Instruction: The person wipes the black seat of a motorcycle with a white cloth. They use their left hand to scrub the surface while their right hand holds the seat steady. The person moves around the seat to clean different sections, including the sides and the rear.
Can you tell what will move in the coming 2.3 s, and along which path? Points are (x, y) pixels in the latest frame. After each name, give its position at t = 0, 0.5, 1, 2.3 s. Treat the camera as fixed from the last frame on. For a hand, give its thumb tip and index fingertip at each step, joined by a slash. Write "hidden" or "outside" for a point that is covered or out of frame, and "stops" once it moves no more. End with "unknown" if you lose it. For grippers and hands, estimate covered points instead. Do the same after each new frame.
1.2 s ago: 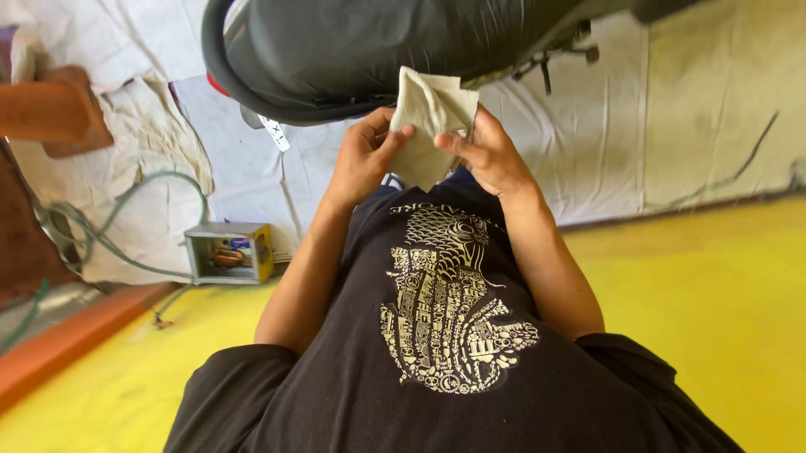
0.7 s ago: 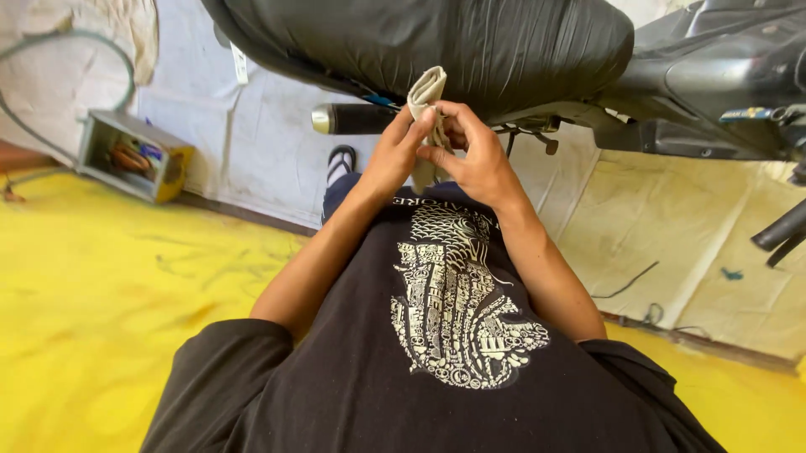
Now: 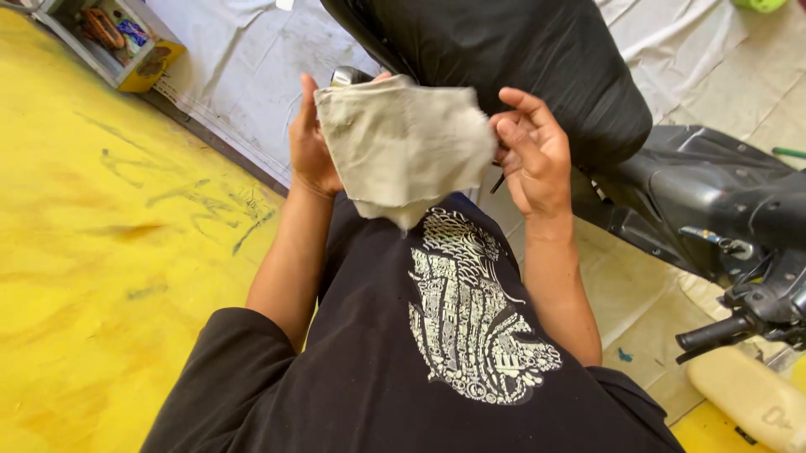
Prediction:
white cloth: (401, 147) (283, 98) (354, 52) (418, 42)
left hand: (307, 74)/(400, 73) (311, 50)/(350, 32) (363, 45)/(373, 28) (453, 30)/(428, 4)
right hand: (505, 122)/(507, 91) (536, 26)/outside outside outside

